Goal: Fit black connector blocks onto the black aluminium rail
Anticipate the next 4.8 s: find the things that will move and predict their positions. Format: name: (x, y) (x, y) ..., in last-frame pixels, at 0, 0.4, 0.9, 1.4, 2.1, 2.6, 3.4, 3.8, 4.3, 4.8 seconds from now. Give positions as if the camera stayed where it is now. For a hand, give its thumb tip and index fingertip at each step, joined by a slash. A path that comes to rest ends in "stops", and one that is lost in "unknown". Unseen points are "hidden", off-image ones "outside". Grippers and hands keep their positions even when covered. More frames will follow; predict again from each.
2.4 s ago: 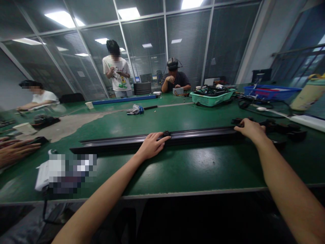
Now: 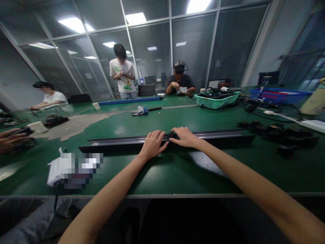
black connector block: (172, 135) (170, 135) (170, 135) (170, 135) (173, 135) (175, 134) (177, 134) (180, 134) (184, 134) (187, 134)
left hand: (167, 142)/(166, 134) (168, 145)/(160, 141) (169, 146)/(160, 143) (169, 145)/(159, 144) (169, 145)/(159, 144) (169, 145)/(159, 144) (168, 146)/(159, 144) (169, 145)/(159, 144) (169, 145)/(159, 144) (169, 147)/(160, 142)
right hand: (170, 139)/(172, 134) (166, 136)/(169, 132) (168, 135)/(169, 133) (169, 135)/(169, 132) (172, 135)/(173, 132) (173, 136)/(174, 132) (175, 136)/(177, 133) (177, 135)/(182, 133) (180, 136)/(183, 134) (183, 136)/(186, 134)

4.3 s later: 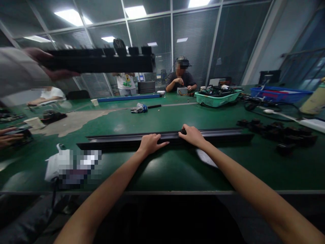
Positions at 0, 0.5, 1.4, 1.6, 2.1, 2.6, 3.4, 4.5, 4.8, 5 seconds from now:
black connector block: (183, 131) (186, 132) (191, 131) (191, 131) (193, 131) (196, 131) (198, 131) (204, 130) stops
right hand: (179, 133)/(182, 132) (182, 133)/(185, 132) (187, 133)/(190, 131) (186, 134)/(190, 132) (188, 133)/(192, 130) (191, 133)/(195, 130) (194, 133)/(198, 129) (200, 132)/(202, 130) stops

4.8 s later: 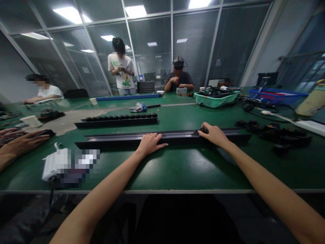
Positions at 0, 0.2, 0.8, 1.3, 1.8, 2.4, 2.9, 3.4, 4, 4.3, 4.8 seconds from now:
long black aluminium rail: (170, 138) (170, 138) (170, 138) (170, 138) (170, 138) (170, 138) (170, 138) (170, 138) (167, 139) (164, 134) (164, 114)
black connector block: (204, 130) (204, 130) (214, 129) (222, 128) (239, 127) (251, 126) hidden hidden hidden hidden hidden
left hand: (167, 144)/(159, 139) (167, 144)/(160, 139) (167, 144)/(159, 139) (167, 144)/(160, 139) (167, 144)/(159, 140) (167, 144)/(159, 140) (166, 145)/(158, 140) (166, 145)/(158, 140) (164, 146)/(157, 140) (160, 139)/(154, 133) (155, 134)/(155, 126)
right hand: (199, 132)/(202, 131) (199, 131)/(202, 130) (209, 131)/(213, 129) (215, 131)/(221, 129) (233, 129)/(240, 128) (247, 129)/(252, 128) (255, 126)/(258, 129) (212, 125)/(213, 125) (179, 145)/(180, 134) (175, 140)/(178, 129) (168, 122)/(177, 115)

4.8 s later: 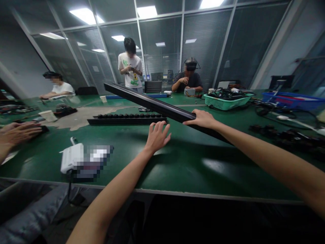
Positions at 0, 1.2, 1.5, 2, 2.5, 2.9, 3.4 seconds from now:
long black aluminium rail: (178, 114) (226, 127) (233, 128) (248, 126) (247, 124) (235, 118) (235, 118)
left hand: (170, 134)/(170, 126) (172, 141)/(166, 140) stops
right hand: (183, 123)/(191, 116) (219, 128)/(231, 129) (227, 130)/(241, 130) (242, 128)/(259, 126) (243, 127)/(259, 127) (188, 130)/(190, 124) (160, 121)/(163, 113)

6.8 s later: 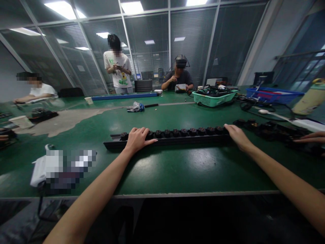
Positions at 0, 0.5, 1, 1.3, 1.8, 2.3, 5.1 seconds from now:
black connector block: (227, 129) (227, 129) (231, 128) (232, 129) (233, 129) (236, 129) (251, 128)
right hand: (225, 125)/(222, 127) (224, 129)/(223, 127) (226, 129)/(226, 127) (226, 130)/(226, 128) (226, 130)/(227, 130) (227, 130)/(233, 128) (242, 129)/(251, 129)

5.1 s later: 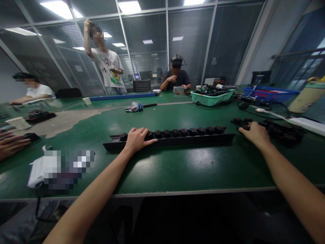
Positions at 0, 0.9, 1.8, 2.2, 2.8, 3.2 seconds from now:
right hand: (239, 128)/(247, 128) (239, 124)/(237, 123) (215, 130)/(216, 127) (215, 131)/(216, 129) (217, 131)/(218, 129) (219, 131)/(221, 128)

